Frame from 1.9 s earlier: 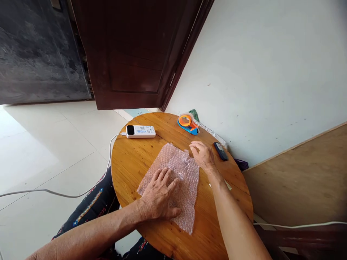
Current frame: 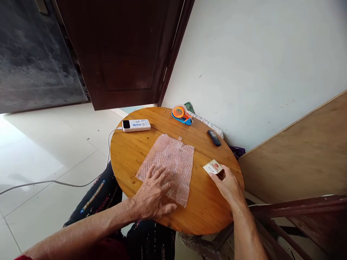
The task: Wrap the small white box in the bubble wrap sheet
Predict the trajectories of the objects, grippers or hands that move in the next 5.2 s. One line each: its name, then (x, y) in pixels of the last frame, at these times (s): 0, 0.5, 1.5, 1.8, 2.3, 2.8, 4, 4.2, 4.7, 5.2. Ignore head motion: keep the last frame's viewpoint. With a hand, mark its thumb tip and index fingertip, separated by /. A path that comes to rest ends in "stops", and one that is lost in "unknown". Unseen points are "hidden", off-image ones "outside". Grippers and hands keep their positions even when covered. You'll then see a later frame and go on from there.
pink bubble wrap sheet: (169, 166) (167, 166) (167, 165) (167, 165) (171, 163) (173, 157) (174, 160) (175, 160) (173, 156) (170, 154)
small white box with red logo: (213, 168) (171, 164) (172, 165) (171, 165) (172, 165) (173, 163) (171, 171) (171, 170) hidden hidden
left hand: (176, 207)/(174, 186) (168, 191)/(165, 191) (167, 190)/(164, 190) (163, 191)/(164, 187) (156, 181)/(164, 172) (168, 167)/(169, 168) (171, 167)/(169, 166) (170, 166)/(170, 166) (169, 163)/(173, 162) (147, 155)/(148, 149)
right hand: (212, 171)/(219, 163) (174, 169)/(174, 156) (174, 170)/(175, 157) (174, 170)/(175, 157) (173, 171)/(174, 157) (178, 167)/(176, 157) (180, 166)/(180, 171) (180, 166)/(180, 170) (171, 171)/(167, 171) (166, 169)/(164, 166)

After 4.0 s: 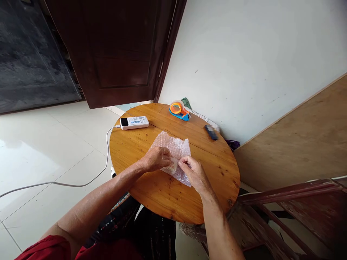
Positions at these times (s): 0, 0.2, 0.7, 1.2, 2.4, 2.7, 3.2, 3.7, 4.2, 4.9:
pink bubble wrap sheet: (173, 155) (174, 156) (173, 151) (169, 150) (168, 151) (171, 151) (172, 154) (179, 159) stops
left hand: (170, 163)/(169, 162) (170, 162)/(169, 161) (169, 159)/(172, 158) (147, 152)/(147, 146) (150, 155)/(147, 149) (156, 155)/(156, 156) (171, 166)/(174, 167) (171, 164)/(173, 167) (170, 165)/(174, 166) (170, 166)/(178, 154)
right hand: (179, 161)/(180, 166) (179, 161)/(179, 165) (171, 167)/(167, 167) (166, 165)/(164, 162) (166, 166)/(165, 159) (166, 164)/(166, 166) (179, 167)/(173, 158) (187, 164)/(184, 159) (185, 168)/(191, 159) (184, 170)/(180, 160)

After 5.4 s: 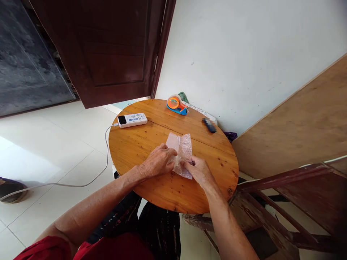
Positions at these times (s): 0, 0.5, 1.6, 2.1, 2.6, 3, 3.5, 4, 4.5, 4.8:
pink bubble wrap sheet: (180, 153) (179, 153) (173, 150) (175, 149) (177, 150) (174, 166) (174, 157) (176, 157) (172, 154) (172, 152)
small white box with red logo: hidden hidden hidden hidden hidden (174, 167) (172, 161) (175, 160) hidden hidden
left hand: (171, 161)/(175, 156) (172, 160)/(171, 163) (171, 161)/(175, 152) (171, 163)/(179, 151) (171, 162)/(175, 156) (167, 163)/(173, 153) (172, 164)/(173, 151) (176, 159)/(172, 142) (172, 155)/(171, 140) (172, 153)/(171, 141)
right hand: (181, 161)/(188, 167) (180, 155)/(185, 147) (186, 157)/(187, 145) (174, 146)/(176, 147) (177, 150)/(178, 150) (176, 171)/(173, 163) (177, 155)/(175, 158) (180, 146)/(176, 145) (177, 152)/(171, 148) (178, 154)/(173, 150)

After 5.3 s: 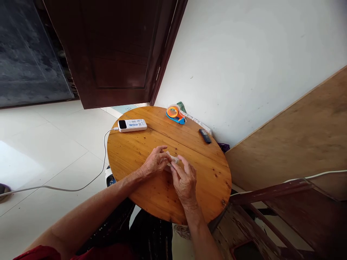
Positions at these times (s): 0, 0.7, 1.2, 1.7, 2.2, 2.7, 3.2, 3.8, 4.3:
left hand: (166, 161)/(171, 160) (165, 164)/(171, 161) (166, 164)/(171, 161) (166, 165)/(171, 161) (166, 165)/(172, 162) (168, 164)/(172, 162) (165, 163)/(170, 152) (170, 169)/(172, 150) (173, 162)/(170, 144)
right hand: (174, 166)/(170, 162) (175, 168)/(171, 160) (174, 168)/(171, 162) (172, 168)/(172, 160) (173, 168)/(176, 158) (174, 167)/(175, 153) (181, 165)/(180, 159) (176, 149)/(179, 158) (186, 137)/(181, 141)

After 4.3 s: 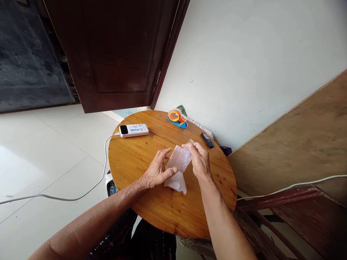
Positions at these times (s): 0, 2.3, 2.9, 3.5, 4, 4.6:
pink bubble wrap sheet: (177, 168) (179, 169) (179, 159) (178, 161) (175, 165) (170, 166)
left hand: (177, 169)/(173, 150) (174, 155)/(170, 158) (167, 141)/(161, 146) (169, 150)/(168, 148) (162, 190)/(175, 190) (161, 164)/(166, 161)
right hand: (188, 143)/(183, 146) (188, 152)/(181, 155) (195, 152)/(193, 155) (193, 155)/(195, 153) (192, 156)/(193, 154) (191, 160)/(193, 154)

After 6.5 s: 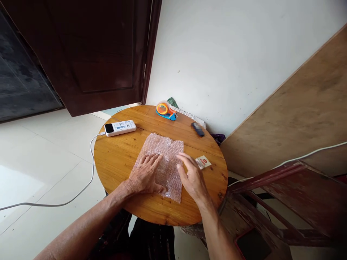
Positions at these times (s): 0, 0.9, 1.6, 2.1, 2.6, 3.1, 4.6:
small white box with red logo: (203, 162) (203, 162) (203, 162) (203, 162) (191, 157) (165, 158) (164, 159)
right hand: (180, 163)/(175, 155) (171, 140)/(170, 140) (174, 134)/(171, 128) (183, 155)/(182, 149) (188, 162)/(190, 150) (166, 165)/(165, 149) (166, 166)/(165, 151)

